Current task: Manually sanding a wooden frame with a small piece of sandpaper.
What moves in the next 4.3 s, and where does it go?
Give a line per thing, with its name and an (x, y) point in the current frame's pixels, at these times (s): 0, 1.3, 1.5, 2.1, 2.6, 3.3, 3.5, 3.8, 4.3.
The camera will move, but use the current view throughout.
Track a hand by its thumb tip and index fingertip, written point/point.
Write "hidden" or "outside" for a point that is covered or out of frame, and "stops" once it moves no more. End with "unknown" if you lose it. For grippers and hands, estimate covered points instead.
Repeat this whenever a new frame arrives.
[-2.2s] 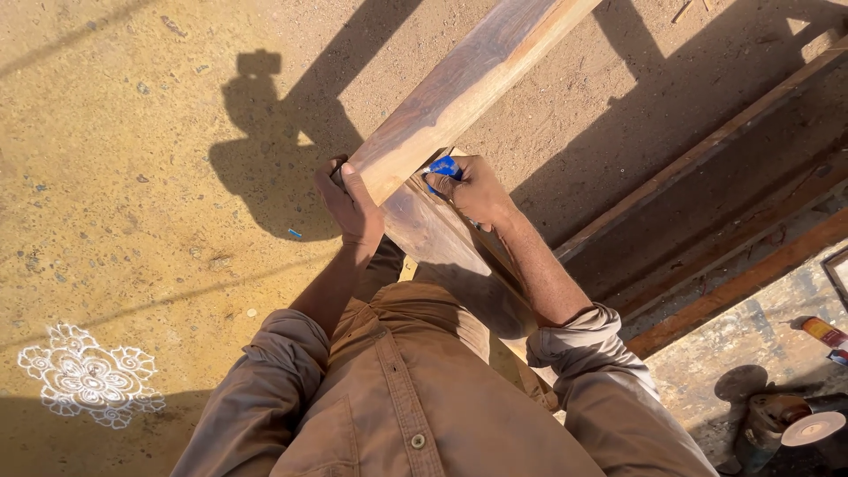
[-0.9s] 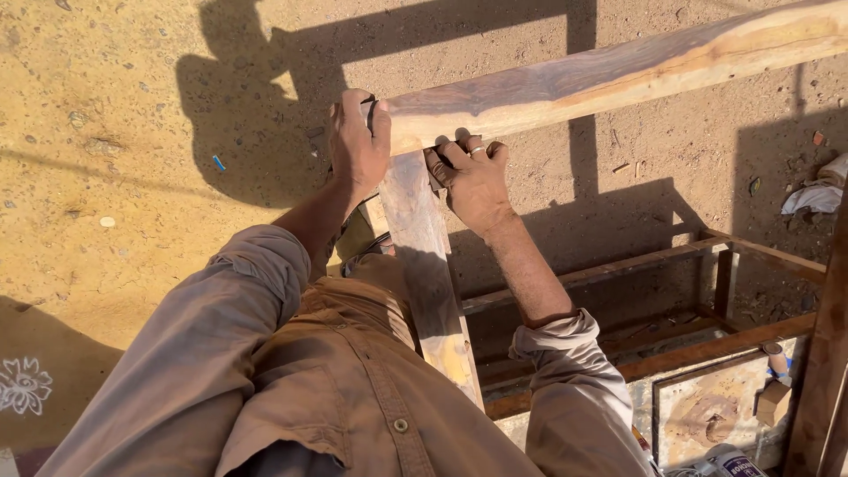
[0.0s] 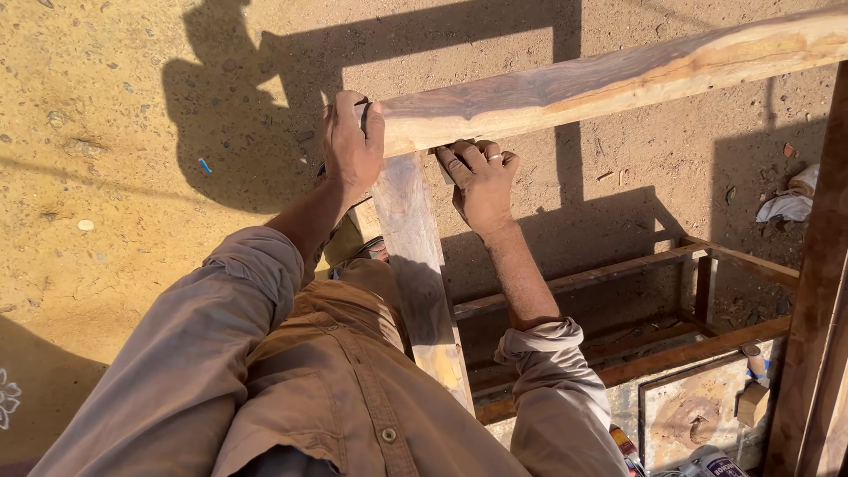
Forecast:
large wooden frame: (530, 102) (643, 115) (622, 133) (513, 135) (508, 136) (506, 147) (522, 163) (580, 151) (624, 103)
small blue putty scraper: (450, 146) (561, 319) (560, 402) (476, 418) (475, 421) (476, 341) (476, 345) (478, 359) (531, 380)
left hand: (375, 111)/(362, 105) (362, 102)/(350, 100) (342, 90)/(338, 89) (374, 77)/(360, 74) (367, 91)/(355, 63) (347, 85)/(335, 68) (355, 84)/(347, 89) (363, 90)/(353, 95) (342, 90)/(334, 88)
right hand: (460, 172)/(438, 149) (550, 322)/(558, 319) (556, 407)/(564, 395) (464, 440)/(484, 415) (469, 440)/(483, 418) (475, 351)/(467, 333) (473, 354)/(463, 340) (476, 369)/(467, 354) (529, 381)/(534, 370)

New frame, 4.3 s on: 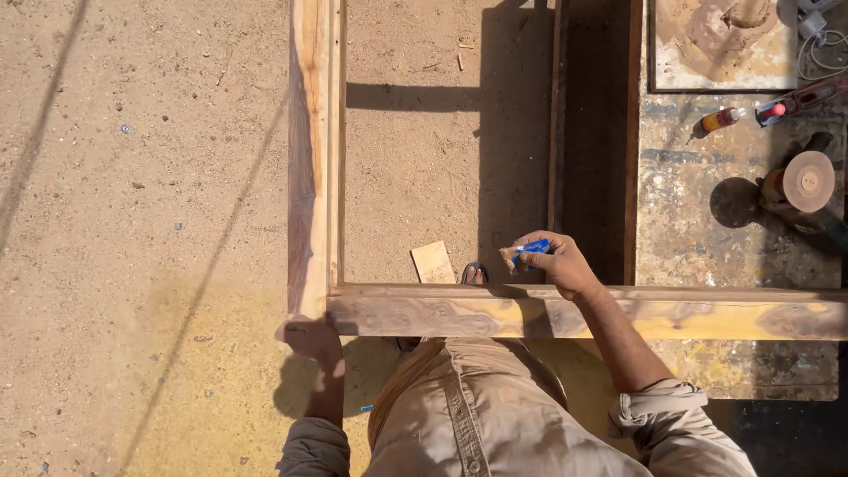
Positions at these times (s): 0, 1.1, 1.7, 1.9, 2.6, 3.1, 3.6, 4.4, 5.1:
large wooden frame: (314, 146) (299, 227) (299, 158) (306, 112) (304, 73) (299, 79) (295, 69) (291, 69) (289, 76)
small blue putty scraper: (525, 252) (435, 304) (463, 258) (442, 182) (351, 31) (343, 43) (344, 27) (353, 17) (347, 33)
left hand: (293, 319)/(295, 321) (292, 381)/(276, 380) (304, 199)/(283, 198) (298, 156)/(280, 164) (300, 146)/(289, 157) (302, 151)/(292, 163) (301, 149)/(289, 161) (300, 151)/(294, 167) (301, 153)/(294, 168)
right hand: (523, 255)/(518, 246) (436, 307)/(429, 296) (470, 250)/(462, 244) (447, 177)/(442, 169) (362, 35)/(346, 22) (363, 58)/(336, 45) (361, 39)/(340, 31) (363, 17)/(354, 13) (365, 29)/(347, 36)

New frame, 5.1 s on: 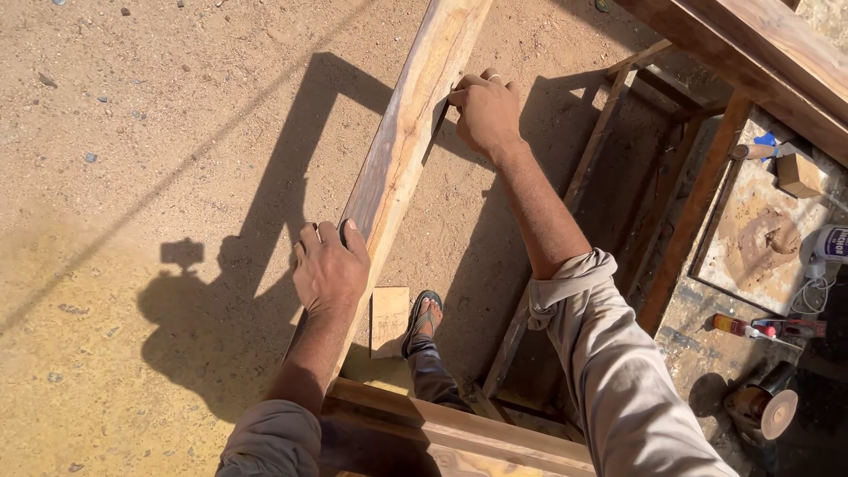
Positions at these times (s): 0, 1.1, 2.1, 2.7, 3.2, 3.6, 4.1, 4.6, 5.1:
large wooden frame: (395, 159) (409, 158) (418, 153) (419, 155) (412, 156) stops
small blue putty scraper: (454, 98) (453, 101) (450, 107) (447, 117) (446, 114) (466, 120) (450, 111) (470, 71) (465, 78)
right hand: (478, 106)/(452, 100) (474, 123)/(449, 102) (470, 128)/(441, 111) (464, 132)/(439, 116) (460, 131)/(440, 126) (493, 132)/(467, 117) (464, 134)/(444, 117) (500, 79)/(483, 57) (476, 78)/(458, 72)

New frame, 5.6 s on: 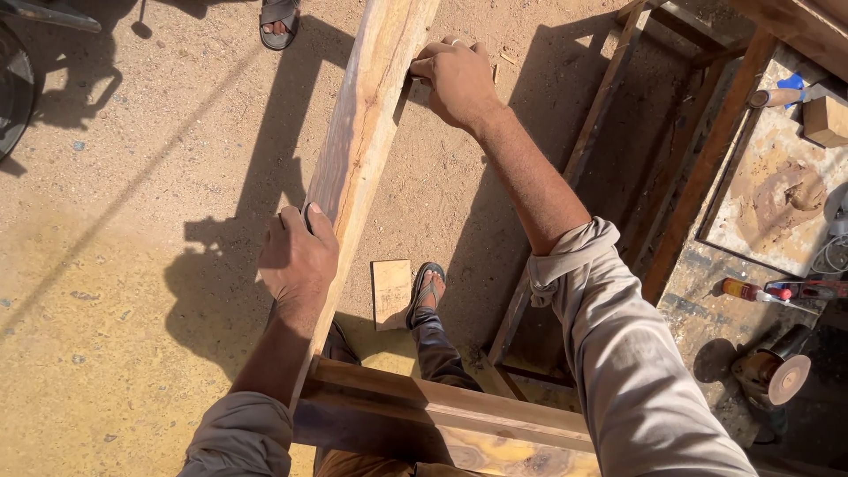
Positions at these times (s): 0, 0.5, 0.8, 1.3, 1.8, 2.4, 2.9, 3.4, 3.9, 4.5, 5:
small blue putty scraper: (417, 74) (409, 109) (458, 100) (459, 49) (430, 72) (464, 97) (429, 92) (415, 94) (429, 45) (414, 87) (449, 51)
right hand: (431, 76)/(415, 70) (424, 116)/(404, 115) (452, 108)/(443, 98) (451, 50)/(446, 42) (424, 78)/(420, 58) (450, 105)/(450, 88) (445, 92)/(429, 74) (436, 106)/(415, 86) (457, 62)/(436, 42) (425, 99)/(414, 96) (447, 62)/(450, 37)

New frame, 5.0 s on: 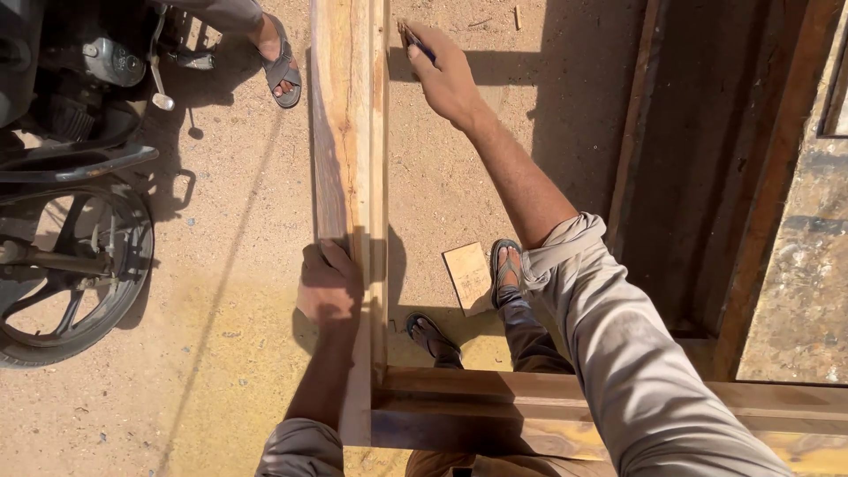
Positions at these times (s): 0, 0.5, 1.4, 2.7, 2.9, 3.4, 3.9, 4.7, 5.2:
large wooden frame: (348, 152) (348, 159) (346, 158) (363, 161) (365, 164) (365, 157) (359, 160) (359, 155) (357, 151)
small blue putty scraper: (413, 41) (387, 49) (388, 41) (396, 50) (400, 49) (413, 4) (388, 54) (393, 44) (395, 38)
left hand: (327, 240)/(325, 253) (327, 245)/(327, 260) (326, 249)/(324, 258) (339, 258)/(326, 265) (344, 255)/(332, 265) (345, 263)/(330, 253) (335, 250)/(330, 262) (336, 245)/(331, 257) (332, 244)/(327, 258)
right hand: (415, 54)/(411, 26) (393, 67)/(382, 25) (406, 54)/(383, 22) (426, 40)/(387, 40) (426, 42)/(389, 39) (448, 12)/(404, 6) (410, 53)/(385, 47) outside (417, 31)/(389, 31)

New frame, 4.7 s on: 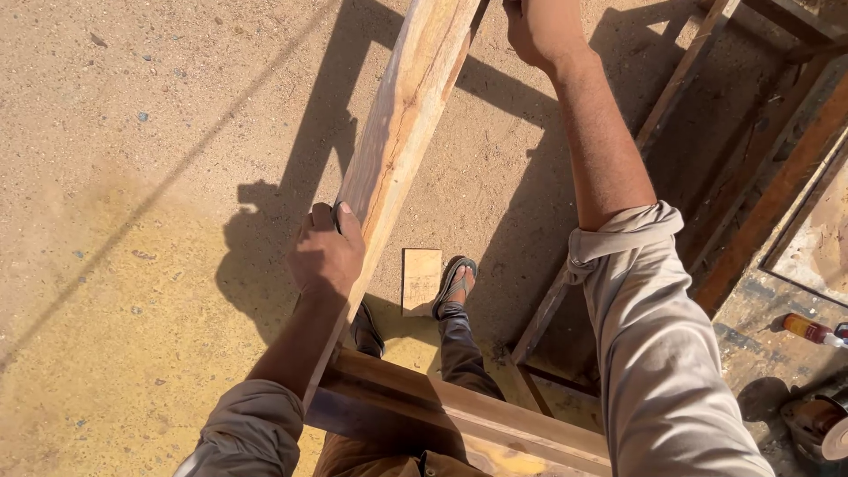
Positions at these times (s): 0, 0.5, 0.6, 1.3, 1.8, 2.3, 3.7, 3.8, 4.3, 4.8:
large wooden frame: (399, 130) (398, 125) (397, 125) (395, 132) (389, 120) (377, 122) (370, 122) (374, 119) (373, 126) (375, 126)
small blue putty scraper: (473, 38) (475, 34) (468, 48) (508, 81) (501, 42) (459, 70) (453, 71) (469, 68) (454, 60) (464, 56)
left hand: (343, 209)/(328, 219) (339, 207)/(324, 218) (340, 204)/(326, 217) (349, 206)/(335, 200) (341, 202)/(330, 221) (335, 199)/(320, 210) (331, 200)/(318, 217) (331, 196)/(317, 212) (332, 197)/(316, 210) (331, 203)/(315, 218)
right hand: (516, 6)/(511, 5) (499, 37)/(472, 24) (491, 54)/(466, 41) (501, 95)/(493, 71) (506, 52)/(503, 37) (479, 71)/(459, 52) (469, 76)/(452, 54) (475, 74)/(465, 48) (467, 86)/(452, 52) (477, 69)/(461, 39)

